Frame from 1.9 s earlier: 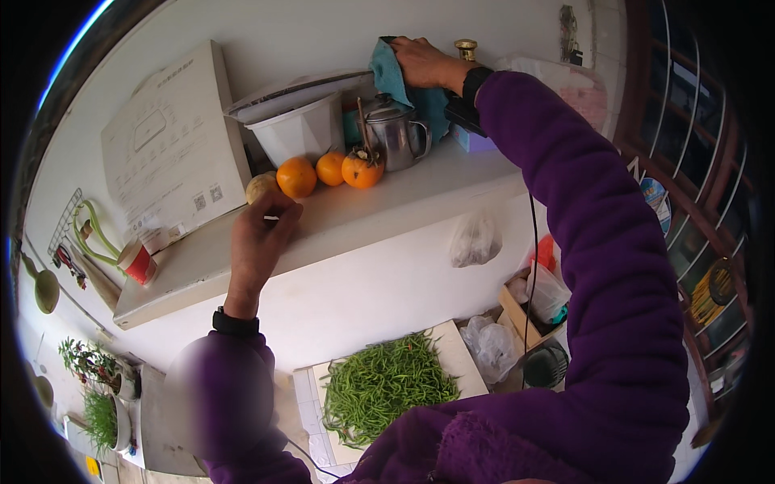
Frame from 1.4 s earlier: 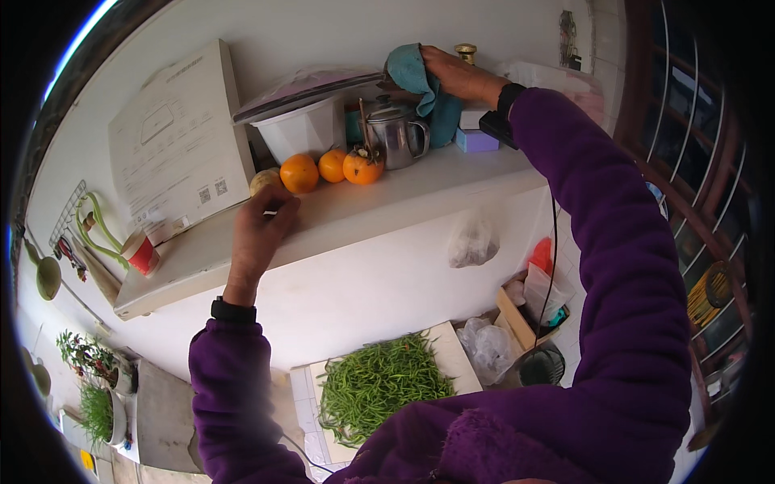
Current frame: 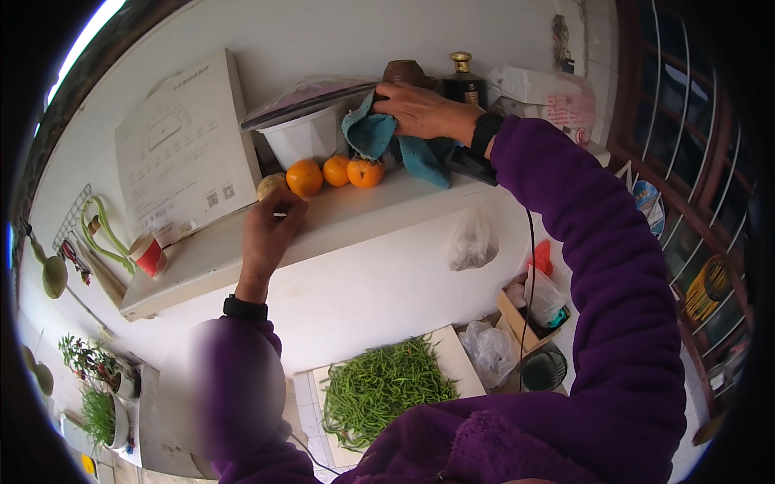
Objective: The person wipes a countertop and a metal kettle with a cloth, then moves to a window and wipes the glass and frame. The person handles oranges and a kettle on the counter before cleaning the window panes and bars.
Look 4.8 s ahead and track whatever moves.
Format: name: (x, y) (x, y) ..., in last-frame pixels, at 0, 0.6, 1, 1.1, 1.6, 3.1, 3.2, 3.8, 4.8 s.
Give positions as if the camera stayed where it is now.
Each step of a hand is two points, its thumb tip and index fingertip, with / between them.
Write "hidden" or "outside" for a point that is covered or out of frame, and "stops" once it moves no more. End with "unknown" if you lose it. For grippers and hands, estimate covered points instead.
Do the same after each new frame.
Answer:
teal cleaning cloth: (378, 136) (402, 140) (466, 154) (431, 193) (390, 167) (512, 186) (511, 186) (512, 180) (399, 223)
small white box: (470, 119) (470, 119) (470, 119) (470, 119) (470, 119) (485, 115) stops
small blue and purple box: (472, 144) (472, 144) (472, 144) (472, 144) (472, 144) (477, 134) (477, 133) (476, 133) (493, 134)
left hand: (303, 206)/(299, 205) (303, 204)/(299, 203) (302, 202)/(299, 200) (303, 203)/(301, 200) (384, 202)/(388, 185) (370, 198)/(369, 187) (371, 198)/(370, 187) (373, 199)/(373, 188) (362, 396)/(366, 390)
right hand: (380, 130)/(380, 120) (413, 126)/(395, 113) (457, 136)/(446, 126) (436, 176)/(431, 165) (404, 180)/(406, 176) (516, 141)/(499, 134) (516, 141)/(502, 133) (510, 134)/(502, 133) (408, 220)/(386, 196)

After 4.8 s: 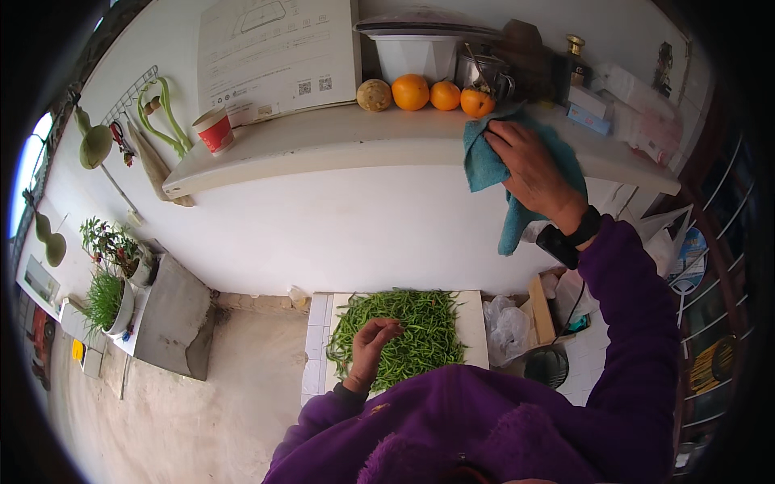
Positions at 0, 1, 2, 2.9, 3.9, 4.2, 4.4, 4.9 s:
teal cleaning cloth: (490, 163) (328, 134) (513, 169) (637, 183) (587, 171) (414, 198) (355, 307) (407, 372)
left hand: (393, 326)/(397, 322) (361, 361)/(365, 357) (397, 351)/(399, 349) (431, 351)/(430, 350) (415, 354)/(417, 353) (371, 342)/(371, 327) (356, 333)/(357, 305) (388, 378)/(390, 375)
right hand: (499, 164)/(486, 134) (268, 164)/(270, 148) (526, 176)/(515, 155) (634, 188)/(643, 167) (577, 168)/(593, 158) (408, 218)/(410, 194) (373, 294)/(364, 279) (424, 372)/(429, 354)

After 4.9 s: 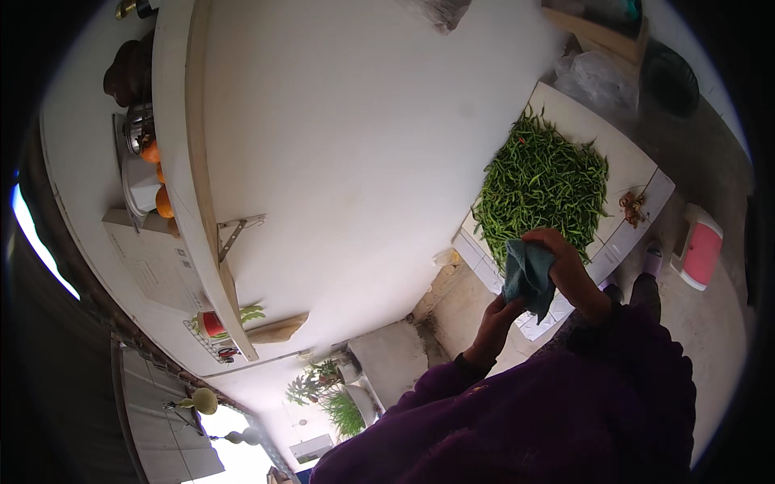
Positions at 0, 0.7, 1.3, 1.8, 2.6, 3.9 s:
teal cleaning cloth: (528, 276) (547, 295) (533, 293) (481, 320) (454, 307) (600, 318)
left hand: (515, 300)/(523, 288) (539, 305)/(545, 299) (528, 303)/(526, 284) (469, 326)/(470, 309) (436, 308)/(438, 292) (582, 320)/(584, 291)
right hand: (542, 260)/(526, 239) (559, 281)/(545, 263) (542, 303)/(530, 278) (241, 192)/(275, 173) (520, 72)/(533, 69) unknown

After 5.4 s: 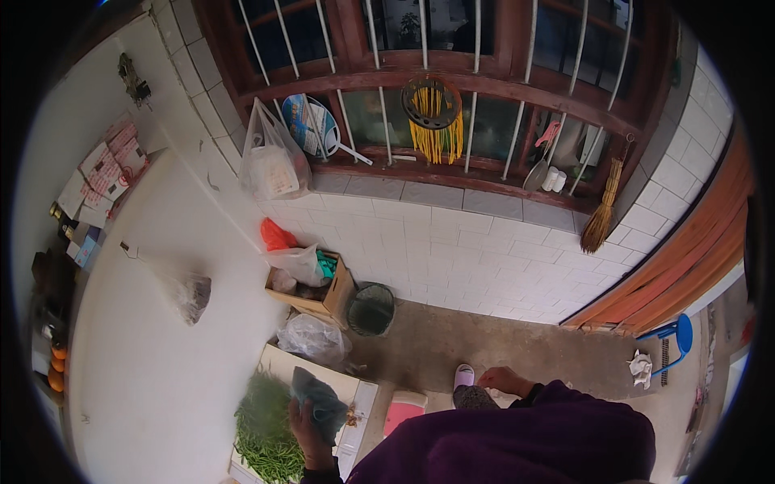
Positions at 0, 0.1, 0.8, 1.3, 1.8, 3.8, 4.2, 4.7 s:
teal cleaning cloth: (318, 401) (355, 364) (483, 249) (430, 251) (421, 294) (288, 107) (239, 66) (213, 37)
left hand: (309, 401)/(307, 392) (341, 363)/(343, 357) (473, 245)/(473, 227) (433, 250)/(427, 246) (437, 290)/(432, 284) (279, 85)/(280, 66) (216, 28)/(227, 32) (187, 18)/(188, 20)
right hand: (480, 384)/(480, 381) (477, 361)/(475, 358) (484, 234)/(481, 235) (441, 238)/(440, 243) (453, 196)/(450, 193) (310, 82)/(303, 81) (307, 30)/(304, 21) outside

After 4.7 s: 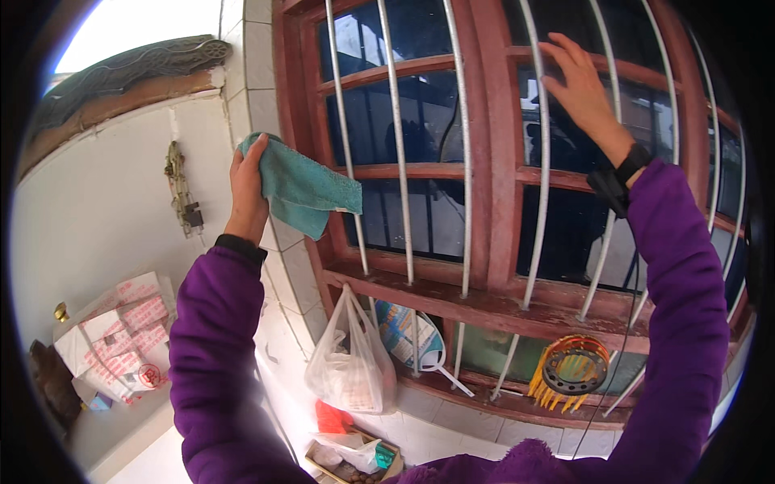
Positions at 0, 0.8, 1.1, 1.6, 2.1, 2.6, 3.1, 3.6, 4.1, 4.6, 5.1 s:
teal cleaning cloth: (300, 186) (289, 54) (358, 68) (359, 39) (344, 45) (381, 13) (350, 41) (357, 26) (384, 51) (372, 20) (409, 31)
left hand: (263, 136)/(266, 138) (269, 3)/(263, 10) (340, 27)/(330, 24) (389, 35)/(373, 21) (345, 14)/(327, 18) (400, 27)/(411, 19) (349, 17)/(341, 11) (380, 34)/(374, 29) (381, 61)/(381, 60) outside/(349, 0) (420, 11)/(390, 5)
right hand: (548, 75)/(542, 42) (537, 71)/(528, 35) (540, 71)/(530, 36) (549, 79)/(522, 49) (551, 88)/(520, 61) (546, 86)/(522, 63) (546, 90)/(522, 67) (548, 89)/(517, 56) (546, 87)/(525, 60) (541, 90)/(523, 64) (532, 88)/(521, 71)

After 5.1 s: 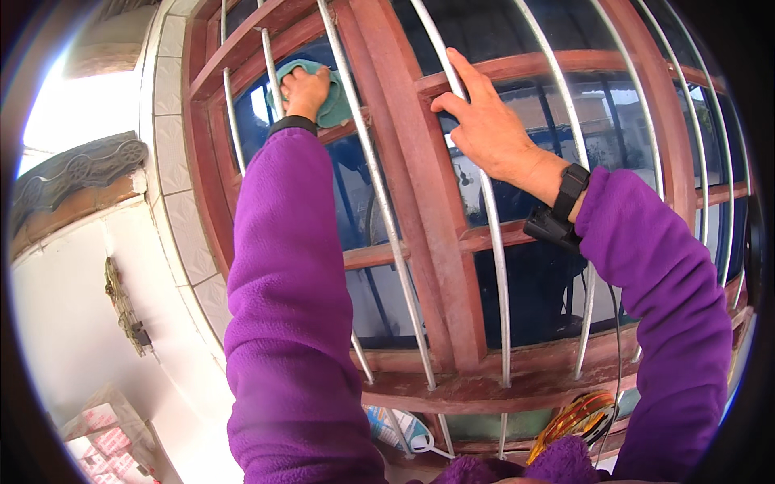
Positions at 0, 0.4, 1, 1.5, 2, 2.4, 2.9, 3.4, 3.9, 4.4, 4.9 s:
teal cleaning cloth: (320, 92) (307, 80) (322, 97) (348, 155) (335, 165) (351, 156) (333, 168) (367, 201) (355, 343) (367, 397) (301, 289)
left hand: (326, 67)/(296, 67) (335, 60)/(325, 47) (345, 78)/(344, 61) (350, 108)/(353, 102) (335, 104)/(329, 105) (356, 99)/(348, 95) (332, 109)/(335, 105) (345, 150)/(336, 145) (349, 263)/(342, 260) (365, 366)/(375, 353) (265, 258)/(274, 258)
right hand: (459, 123)/(441, 106) (461, 124)/(443, 107) (467, 125)/(445, 107) (466, 124)/(448, 109) (462, 122)/(441, 105) (462, 123)/(442, 105) (465, 123)/(446, 106) (469, 120)/(445, 97) (363, 346)/(372, 311) (389, 353)/(386, 338) (471, 481)/(465, 473)

